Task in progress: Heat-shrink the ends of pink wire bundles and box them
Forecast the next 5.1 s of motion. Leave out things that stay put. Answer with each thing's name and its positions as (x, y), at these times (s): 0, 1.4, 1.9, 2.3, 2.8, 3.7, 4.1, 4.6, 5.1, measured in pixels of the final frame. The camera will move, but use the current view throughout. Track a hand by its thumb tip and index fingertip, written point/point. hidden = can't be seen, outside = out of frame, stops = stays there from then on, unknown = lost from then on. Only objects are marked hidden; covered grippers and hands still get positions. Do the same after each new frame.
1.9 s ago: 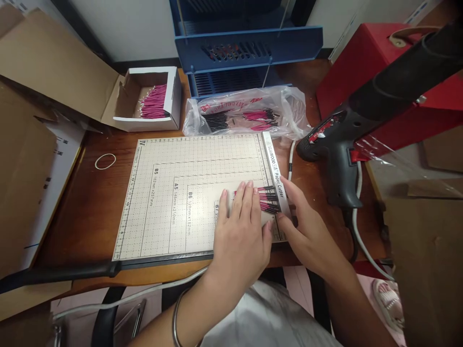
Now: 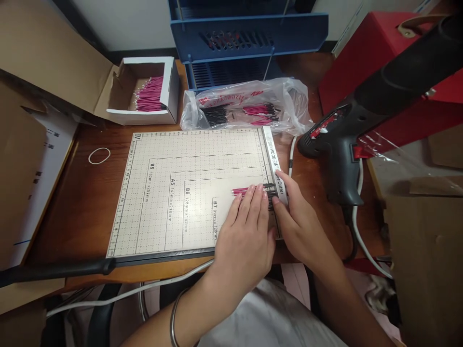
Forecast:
left hand: (274, 226)/(267, 195) (269, 216)/(262, 184) (271, 216)/(264, 184) (270, 216)/(266, 183) (273, 223)/(268, 188) (273, 226)/(263, 191) (275, 218)/(262, 186) (279, 224)/(263, 186) (278, 224)/(263, 187)
right hand: (275, 197)/(275, 172) (268, 181)/(273, 159) (279, 207)/(278, 170) (273, 203)/(278, 170) (276, 212)/(280, 171) (274, 194)/(271, 174) (276, 194)/(268, 187) (273, 186)/(271, 183) (274, 189)/(269, 183)

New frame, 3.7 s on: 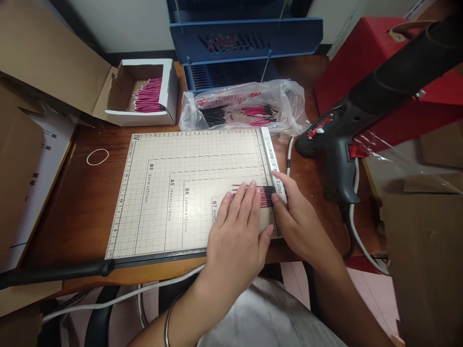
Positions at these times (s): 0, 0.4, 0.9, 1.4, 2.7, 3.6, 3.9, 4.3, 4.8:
right hand: (273, 193)/(270, 173) (274, 193)/(267, 187) (272, 185)/(269, 183) (273, 188)/(267, 183) (271, 189)/(274, 168) (269, 183)/(267, 182) (267, 183)/(268, 188) (271, 183)/(272, 166) (282, 193)/(282, 167)

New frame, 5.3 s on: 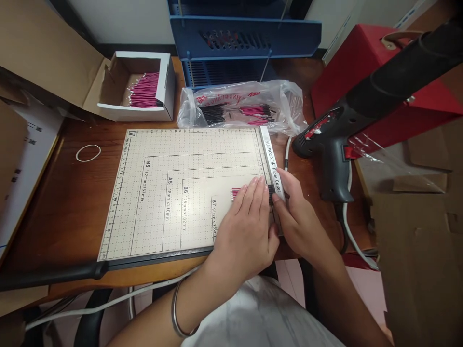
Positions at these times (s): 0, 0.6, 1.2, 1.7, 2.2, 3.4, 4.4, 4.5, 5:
left hand: (277, 223)/(270, 186) (271, 225)/(256, 188) (270, 228)/(257, 192) (266, 227)/(255, 197) (282, 238)/(259, 190) (276, 233)/(259, 192) (276, 231)/(260, 191) unknown
right hand: (275, 194)/(276, 169) (271, 190)/(270, 172) (265, 192)/(266, 173) (266, 192)/(266, 174) (269, 191)/(268, 173) (270, 181)/(268, 188) (269, 183)/(271, 161) (270, 181)/(271, 161) (273, 185)/(269, 165)

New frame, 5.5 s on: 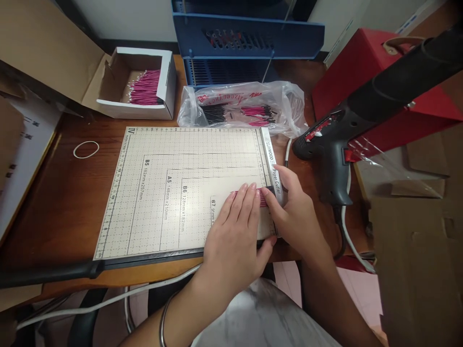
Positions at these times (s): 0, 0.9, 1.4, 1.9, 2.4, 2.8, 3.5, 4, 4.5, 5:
left hand: (275, 232)/(260, 191) (277, 233)/(265, 192) (257, 188)/(254, 193) (256, 187)/(253, 192) (257, 208)/(258, 214) (256, 208)/(258, 215) (252, 206)/(255, 213) (251, 207)/(256, 213) (254, 184)/(253, 185) (260, 188)/(257, 194)
right hand: (266, 189)/(273, 167) (328, 182)/(339, 167) (284, 201)/(292, 180) (278, 204)/(284, 183) (291, 211)/(291, 185) (281, 215)/(284, 185) (276, 207)/(279, 183) (272, 212)/(279, 183) (277, 197)/(269, 183) (326, 179)/(357, 151)

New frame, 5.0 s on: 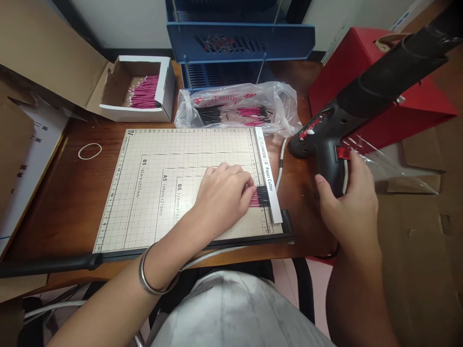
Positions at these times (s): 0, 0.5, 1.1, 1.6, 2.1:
left hand: (252, 186)/(250, 192) (256, 204)/(252, 192) (254, 203)/(253, 193) (277, 217)/(259, 191) (279, 215)/(260, 190)

